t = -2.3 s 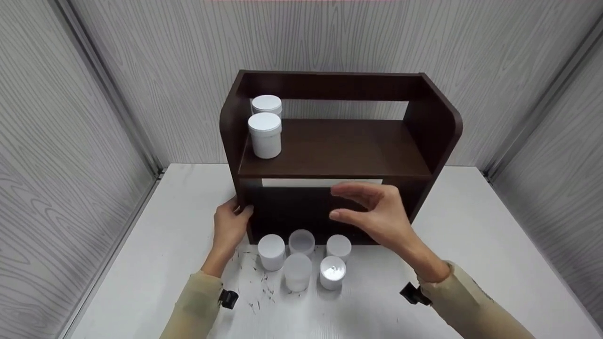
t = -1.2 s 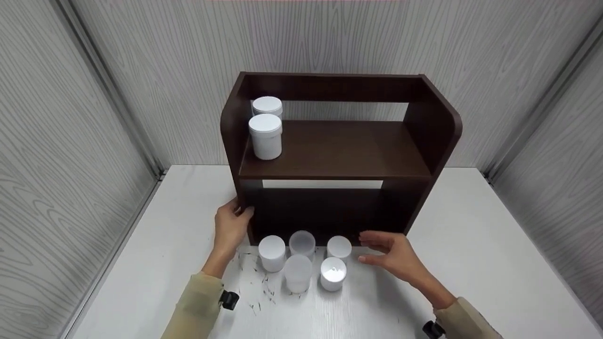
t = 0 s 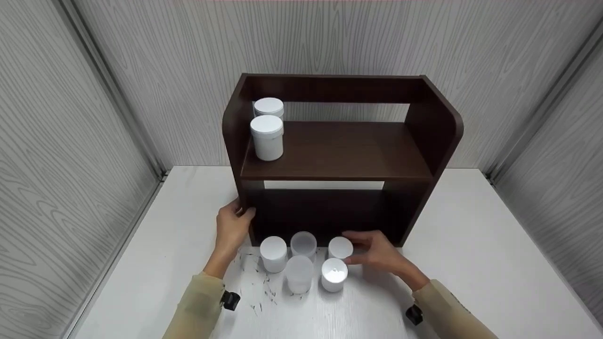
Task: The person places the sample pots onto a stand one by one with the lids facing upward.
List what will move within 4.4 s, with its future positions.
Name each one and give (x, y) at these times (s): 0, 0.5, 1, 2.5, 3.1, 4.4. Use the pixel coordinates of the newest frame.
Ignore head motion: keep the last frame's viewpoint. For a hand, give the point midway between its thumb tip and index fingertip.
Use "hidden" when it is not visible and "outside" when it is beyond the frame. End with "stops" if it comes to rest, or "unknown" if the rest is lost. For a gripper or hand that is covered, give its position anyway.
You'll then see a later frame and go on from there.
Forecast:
small white lidded pot: (340, 250) (343, 251) (345, 252) (352, 259) (354, 258) (360, 248)
right hand: (340, 243) (341, 246) (343, 247) (349, 251) (351, 251) (357, 239)

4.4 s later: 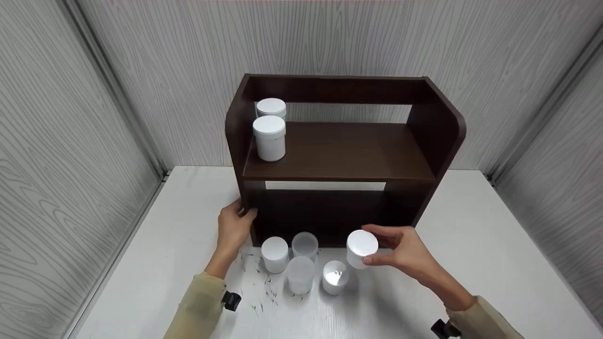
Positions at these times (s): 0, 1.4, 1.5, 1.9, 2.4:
small white lidded pot: (362, 249) (348, 199) (347, 193) (343, 166) (335, 140)
right hand: (358, 240) (346, 189) (346, 182) (341, 155) (332, 129)

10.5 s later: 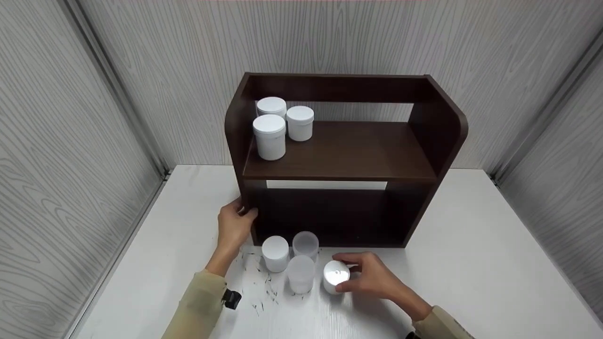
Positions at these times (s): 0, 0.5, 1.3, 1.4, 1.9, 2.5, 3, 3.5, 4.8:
small white lidded pot: (335, 277) (337, 276) (341, 276) (341, 276) (341, 275) (345, 274) (350, 268) (353, 260) (354, 226)
right hand: (330, 267) (332, 268) (337, 267) (338, 266) (338, 265) (342, 265) (346, 261) (350, 251) (353, 217)

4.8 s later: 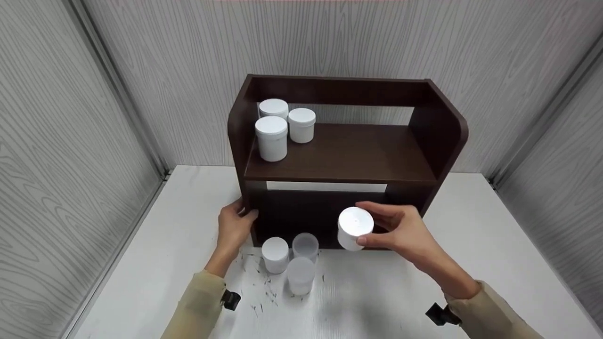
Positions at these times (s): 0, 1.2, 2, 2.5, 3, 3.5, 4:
small white lidded pot: (354, 228) (338, 166) (316, 148) (308, 146) (303, 144) stops
right hand: (353, 219) (335, 154) (314, 133) (303, 132) (301, 130) stops

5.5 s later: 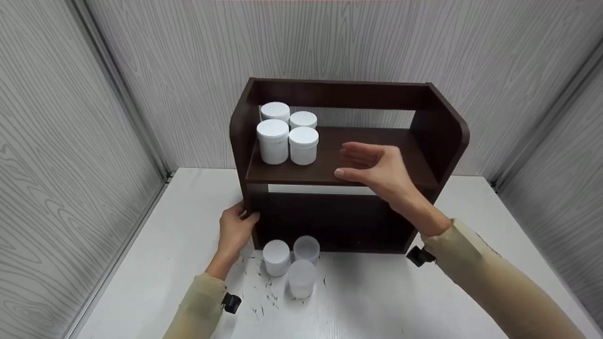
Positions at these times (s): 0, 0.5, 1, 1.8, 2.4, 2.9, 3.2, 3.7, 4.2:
right hand: (335, 155) (352, 208) (351, 246) (338, 267) (322, 272) (311, 270) (308, 270) (305, 268) (302, 271)

